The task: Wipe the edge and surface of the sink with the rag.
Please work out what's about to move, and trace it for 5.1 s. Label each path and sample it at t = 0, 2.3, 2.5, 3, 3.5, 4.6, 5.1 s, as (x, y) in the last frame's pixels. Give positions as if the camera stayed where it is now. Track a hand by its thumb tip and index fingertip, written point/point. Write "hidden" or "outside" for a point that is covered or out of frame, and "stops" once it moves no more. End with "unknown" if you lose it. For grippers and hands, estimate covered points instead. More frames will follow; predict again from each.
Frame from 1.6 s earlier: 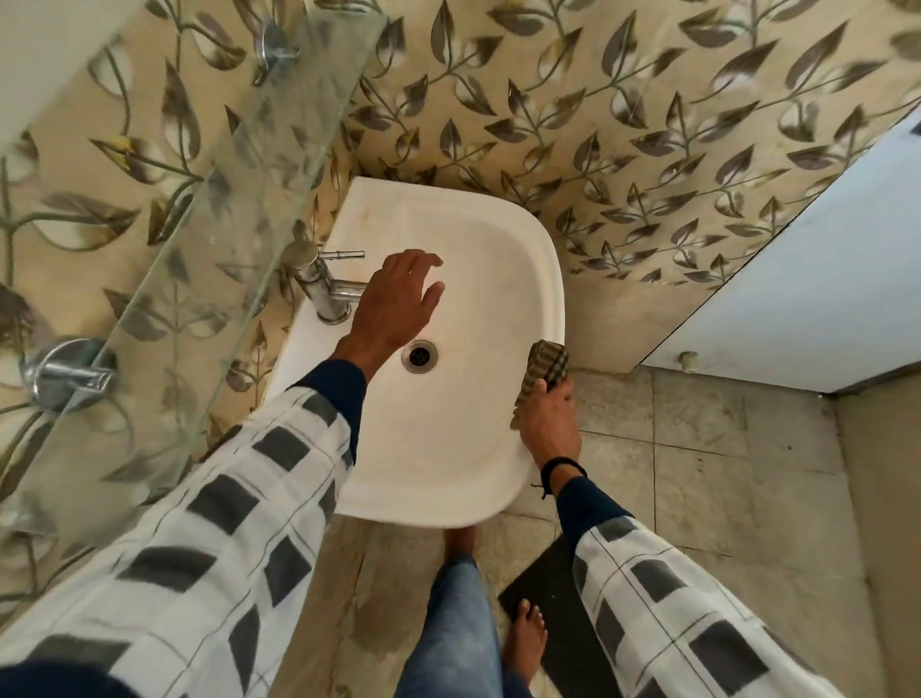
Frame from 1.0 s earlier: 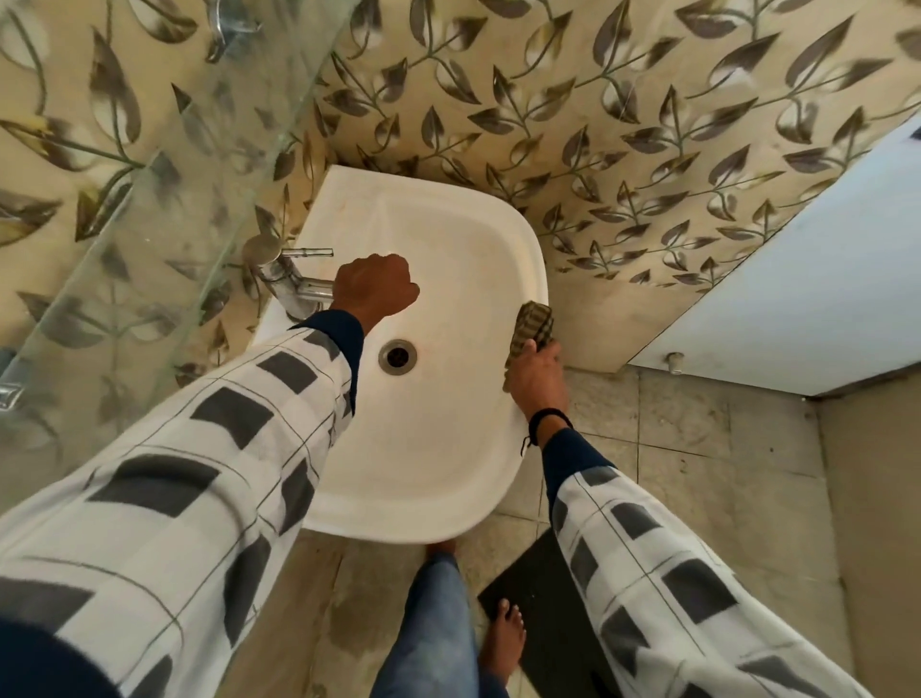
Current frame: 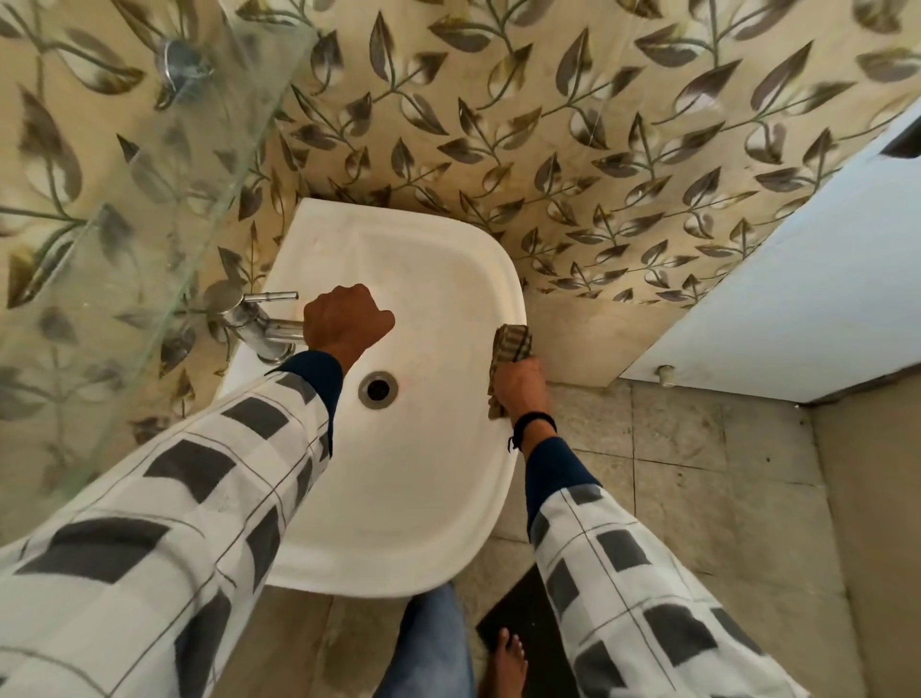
dark checkered rag: (508, 358) (505, 304) (503, 293) (492, 262) (486, 259) (461, 247) (457, 243)
left hand: (379, 319)/(360, 328) (371, 308)/(354, 310) (374, 304)/(354, 304) (371, 308)/(355, 310) (370, 307)/(353, 309) stops
right hand: (509, 363)/(514, 368) (523, 300)/(523, 300) (514, 287)/(520, 294) (498, 257)/(511, 258) (491, 267)/(505, 251) (462, 260)/(458, 224) (454, 262)/(443, 224)

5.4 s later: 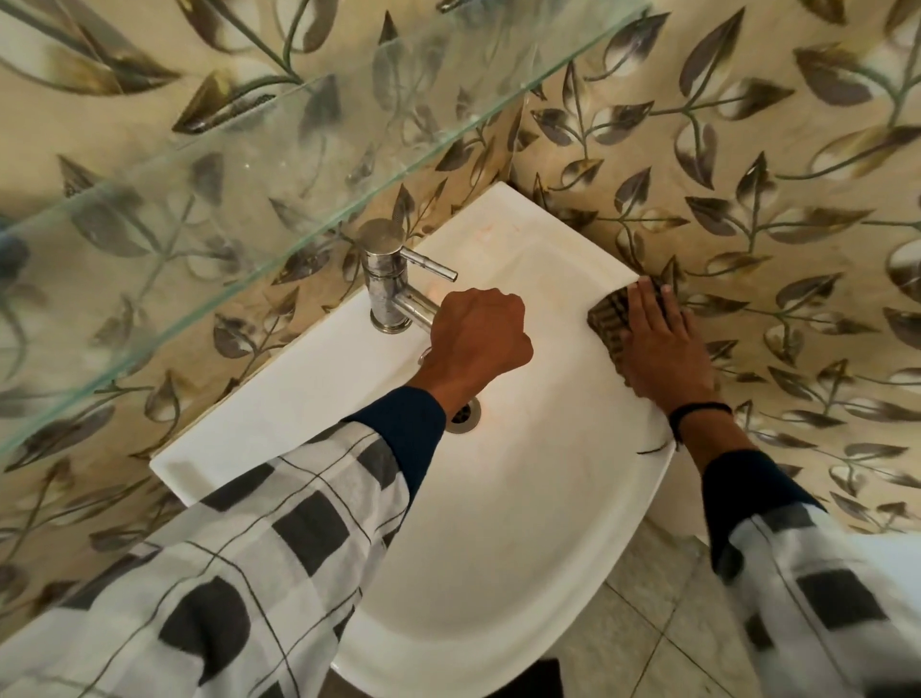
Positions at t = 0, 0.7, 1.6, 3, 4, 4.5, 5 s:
dark checkered rag: (630, 319) (644, 351) (581, 547) (630, 462) (566, 267) (547, 257) (542, 251)
left hand: (511, 324)/(499, 317) (509, 327)/(500, 322) (502, 336)/(495, 332) (506, 337)/(495, 339) (516, 326)/(502, 324) (535, 327)/(521, 309) (318, 405)/(305, 375)
right hand: (629, 332)/(640, 293) (635, 366)/(663, 327) (587, 559)/(647, 552) (640, 476)/(677, 457) (568, 269)/(563, 230) (541, 253)/(539, 221) (532, 246)/(523, 216)

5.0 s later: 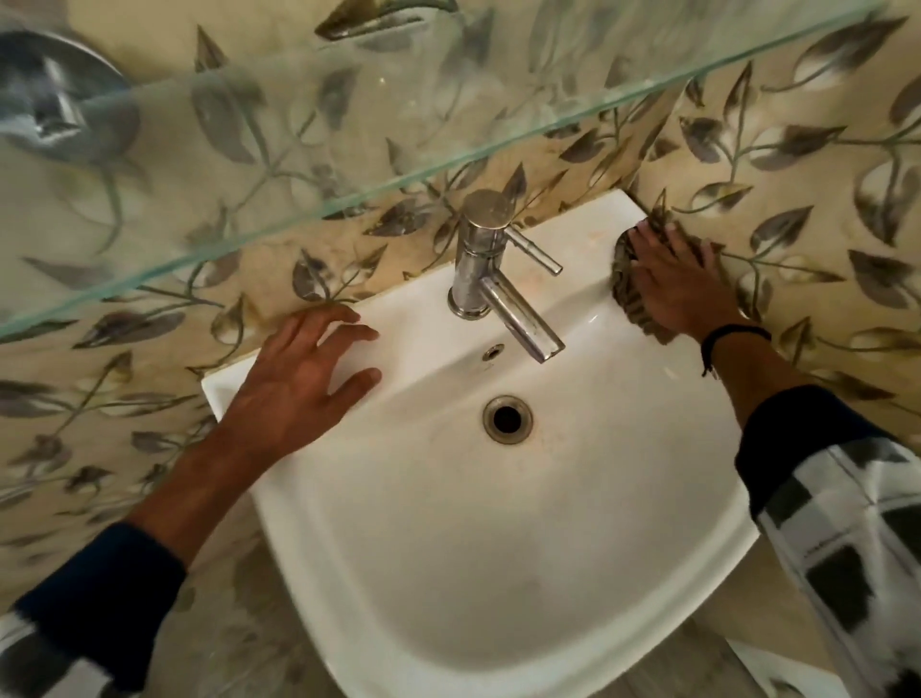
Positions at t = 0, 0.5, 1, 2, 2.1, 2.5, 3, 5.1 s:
dark checkered rag: (649, 273) (628, 234) (616, 234) (567, 249) (572, 246) (583, 258) (563, 258) (541, 287)
left hand: (374, 371)/(368, 337) (387, 412)/(368, 340) (361, 400)/(349, 341) (365, 413)/(338, 354) stops
right hand: (640, 266)/(636, 232) (590, 230)/(603, 200) (567, 264)/(575, 218) (520, 275)/(525, 252) (523, 270)/(530, 236) (517, 254)/(565, 215) (513, 294)/(507, 251) (494, 282)/(472, 274)

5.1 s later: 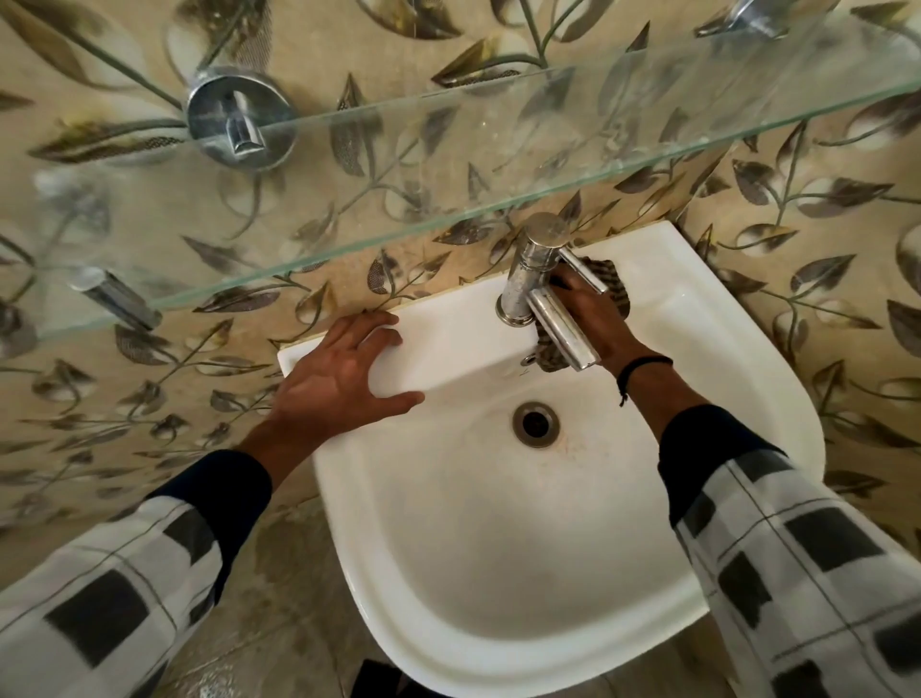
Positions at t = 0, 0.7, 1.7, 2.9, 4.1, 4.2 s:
dark checkered rag: (584, 304) (572, 326) (625, 288) (642, 279) (624, 326) (637, 353)
right hand: (541, 295)/(522, 285) (546, 328)/(552, 294) (599, 282)/(609, 245) (622, 255)/(654, 233) (656, 314)/(648, 304) (682, 354)/(675, 342)

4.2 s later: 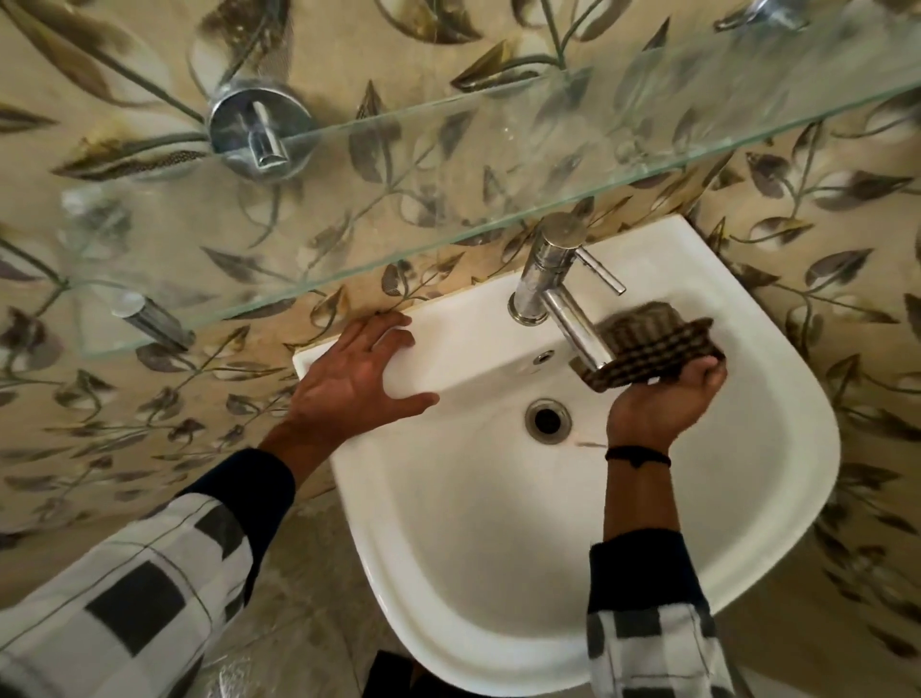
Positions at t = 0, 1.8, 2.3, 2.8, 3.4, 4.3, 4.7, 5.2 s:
dark checkered rag: (651, 350) (573, 355) (558, 358) (563, 362) (516, 388) (477, 397) (479, 386) (489, 388)
left hand: (435, 398)/(409, 341) (436, 395)/(407, 343) (436, 395)/(407, 343) (436, 396)/(407, 342) (434, 398)/(408, 340) (389, 342)/(399, 331) (368, 360)/(400, 332) (367, 360)/(401, 334)
right hand: (697, 351)/(689, 338) (590, 329)/(598, 323) (598, 343)/(613, 328) (600, 325)/(582, 319) (558, 360)/(539, 355) (517, 359)/(511, 361) (515, 343)/(532, 347) (522, 345)/(535, 347)

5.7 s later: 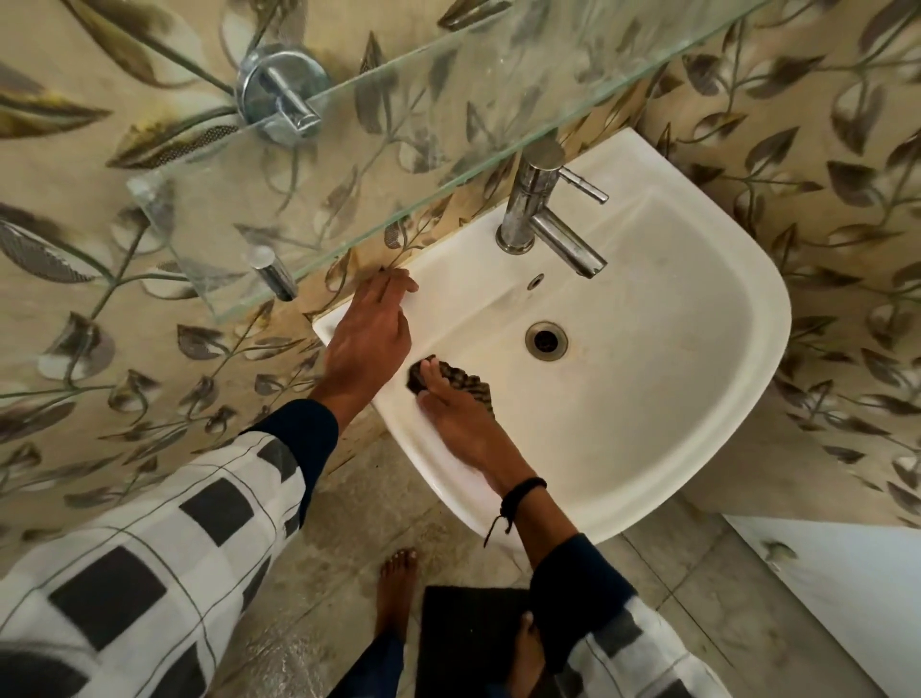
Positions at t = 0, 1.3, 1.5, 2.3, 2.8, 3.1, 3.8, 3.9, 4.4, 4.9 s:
dark checkered rag: (453, 386) (480, 370) (474, 374) (514, 351) (491, 357) (516, 350) (448, 399) (463, 429) (470, 426) (485, 429)
left hand: (386, 312)/(410, 286) (390, 312)/(408, 303) (391, 314)/(409, 305) (410, 316)/(415, 299) (432, 323)/(428, 297) stops
right hand: (423, 396)/(424, 363) (483, 378)/(496, 346) (479, 383)/(491, 360) (513, 376)/(520, 341) (482, 377)/(489, 345) (513, 365)/(521, 339) (444, 401)/(443, 370) (451, 426)/(446, 393) (467, 432)/(461, 399) (479, 441)/(477, 409)

